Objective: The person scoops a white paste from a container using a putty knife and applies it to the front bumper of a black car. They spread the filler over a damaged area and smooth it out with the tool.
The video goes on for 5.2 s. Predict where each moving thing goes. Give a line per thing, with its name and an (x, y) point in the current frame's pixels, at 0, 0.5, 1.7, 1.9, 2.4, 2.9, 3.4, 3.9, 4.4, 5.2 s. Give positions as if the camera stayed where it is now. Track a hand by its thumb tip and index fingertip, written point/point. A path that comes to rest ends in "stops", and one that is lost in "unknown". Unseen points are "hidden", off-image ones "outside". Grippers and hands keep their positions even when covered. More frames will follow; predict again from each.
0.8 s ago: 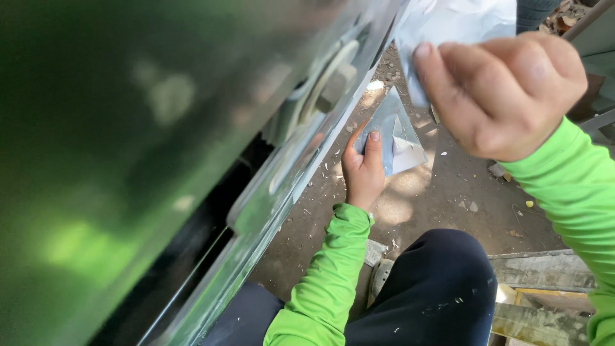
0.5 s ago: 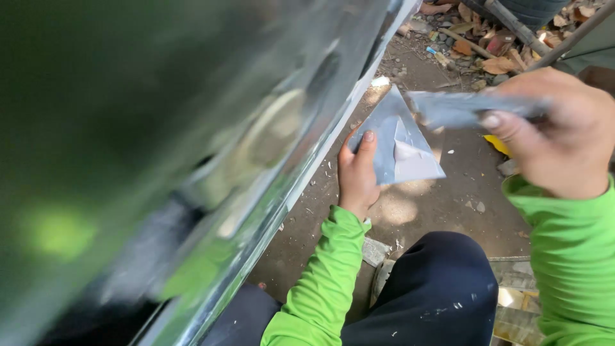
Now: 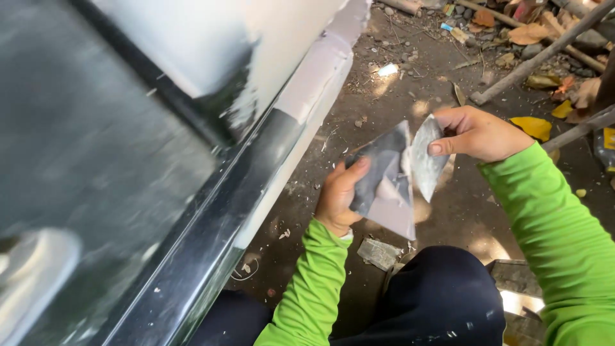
triangular metal plate with filler: (386, 183) (375, 182) (359, 183) (361, 185) (360, 186) (358, 185) (353, 175) (354, 170) (375, 162) (363, 147)
flat metal putty knife: (428, 157) (411, 43) (401, 28) (399, 26) (380, 15) (401, 73) (416, 115) (410, 148) (417, 163) (398, 152)
left hand: (365, 160)/(380, 151) (351, 163)/(358, 154) (337, 166)/(342, 158) (339, 167)/(344, 158) (338, 168)/(342, 160) (338, 167)/(341, 159) (329, 163)/(336, 157) (330, 163)/(331, 155) (356, 161)/(353, 149) (346, 138)/(344, 130)
right hand: (432, 148)/(418, 141) (419, 45)/(429, 36) unknown

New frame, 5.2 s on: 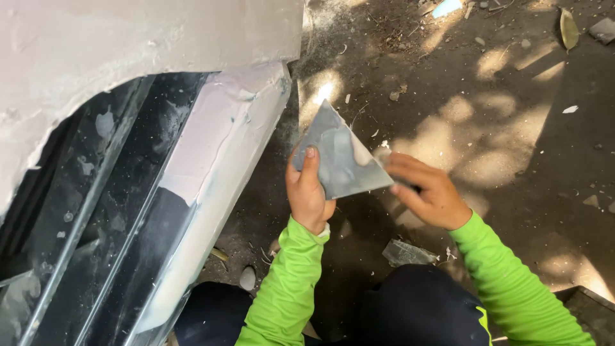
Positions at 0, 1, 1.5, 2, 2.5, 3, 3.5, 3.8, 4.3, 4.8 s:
triangular metal plate with filler: (338, 157) (329, 170) (329, 175) (325, 180) (311, 169) (322, 169) (330, 176) (325, 179) stops
flat metal putty knife: (386, 160) (284, 96) (331, 100) (342, 78) (378, 183) (434, 162) (385, 161) (382, 119) (308, 65) (307, 56)
left hand: (312, 149)/(317, 135) (313, 172)/(310, 160) (313, 176)/(311, 163) (306, 180)/(306, 167) (284, 166)/(290, 151) (292, 171)/(297, 154) (307, 178)/(311, 161) (301, 182)/(305, 165) stops
right hand: (397, 188)/(388, 165) (317, 121)/(288, 89) (335, 117)/(311, 87) (350, 100)/(348, 66) (387, 187)/(369, 159) (447, 173)/(446, 140) (401, 164)/(408, 122) (395, 122)/(401, 90) (327, 56)/(339, 47) (320, 47)/(336, 36)

